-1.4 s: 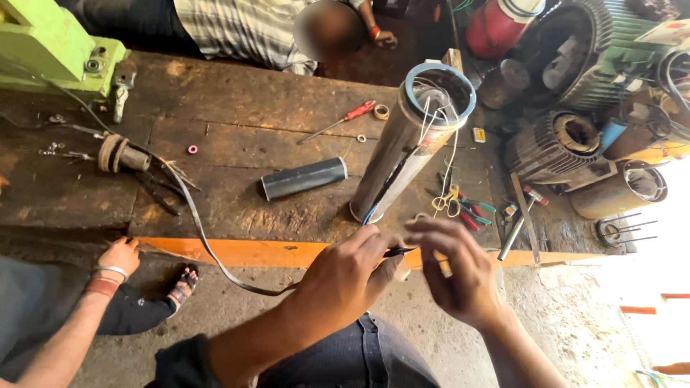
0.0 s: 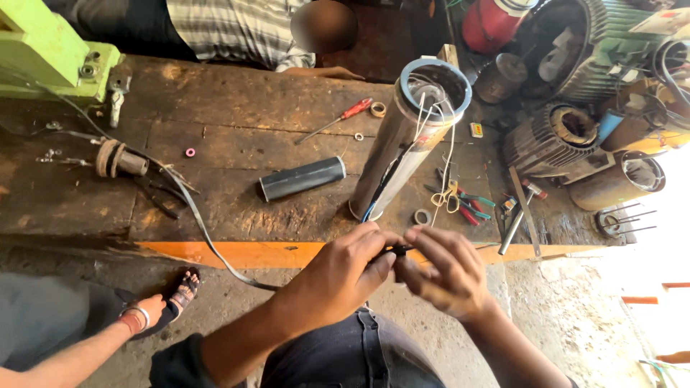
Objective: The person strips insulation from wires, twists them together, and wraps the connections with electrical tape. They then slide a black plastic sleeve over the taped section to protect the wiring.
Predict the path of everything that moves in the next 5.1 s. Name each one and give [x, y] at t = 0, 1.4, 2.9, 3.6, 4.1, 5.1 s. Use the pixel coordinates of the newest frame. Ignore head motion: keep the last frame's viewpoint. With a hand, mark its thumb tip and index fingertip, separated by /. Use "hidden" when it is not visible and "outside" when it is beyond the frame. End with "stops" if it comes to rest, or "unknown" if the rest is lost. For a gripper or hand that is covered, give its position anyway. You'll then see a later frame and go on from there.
long flat black cable: [218, 255] [209, 261] [214, 254] [249, 278] [263, 299] [266, 293]
strip of black electrical tape: [400, 249] [411, 236] [402, 237] [423, 232] [428, 253] [415, 249]
left hand: [394, 261]/[399, 245] [396, 266]/[397, 251] [401, 248]/[396, 235] [415, 261]/[415, 237] [429, 264]/[426, 251] [427, 260]/[432, 243]
right hand: [403, 261]/[402, 261] [425, 232]/[417, 220] [417, 212]/[420, 192] [422, 215]/[422, 214] [445, 259]/[446, 256] [424, 191]/[422, 174]

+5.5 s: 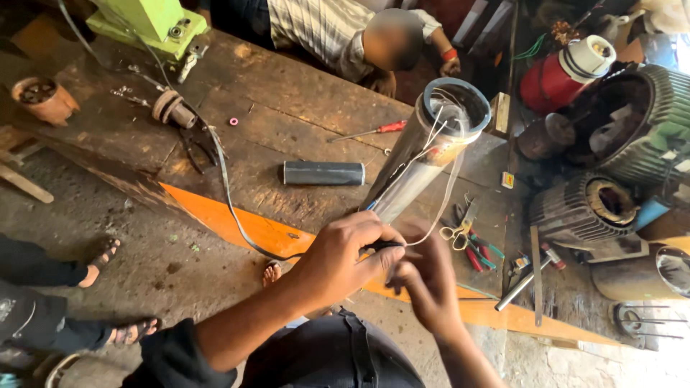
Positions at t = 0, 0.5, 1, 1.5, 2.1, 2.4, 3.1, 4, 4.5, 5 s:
strip of black electrical tape: [390, 246] [393, 249] [409, 239] [404, 240] [399, 242] [403, 235] [404, 248] [398, 234] hidden hidden
left hand: [396, 256]/[393, 244] [389, 253]/[393, 246] [394, 245]/[395, 235] [398, 240]/[397, 225] [395, 245]/[393, 234] [395, 243]/[392, 231] [398, 252]/[396, 236] [401, 242]/[395, 231] [395, 246]/[392, 234] [401, 243]/[398, 232]
right hand: [401, 266]/[410, 235] [404, 270]/[417, 254] [418, 243]/[422, 245] [420, 227]/[405, 205] [402, 253]/[411, 249] [428, 221]/[419, 223] [414, 246]/[419, 244] [420, 233]/[415, 224] [427, 232]/[414, 219] [429, 230]/[421, 218]

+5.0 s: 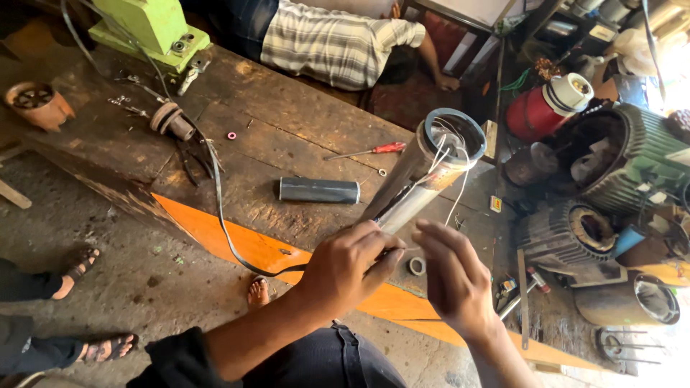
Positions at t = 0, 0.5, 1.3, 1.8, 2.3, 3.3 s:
long flat black cable: [227, 237] [234, 235] [242, 228] [251, 219] [246, 216] [239, 222]
strip of black electrical tape: hidden hidden [399, 249] [424, 274] [399, 246] [391, 249]
left hand: [398, 259]/[395, 248] [394, 256]/[393, 242] [402, 240]/[393, 230] [434, 258]/[410, 256] [388, 252]/[392, 221] [362, 255]/[360, 233]
right hand: [425, 246]/[418, 234] [420, 238]/[410, 227] [405, 254]/[403, 249] [439, 274]/[428, 285] [452, 260]/[453, 250] [424, 265]/[429, 259]

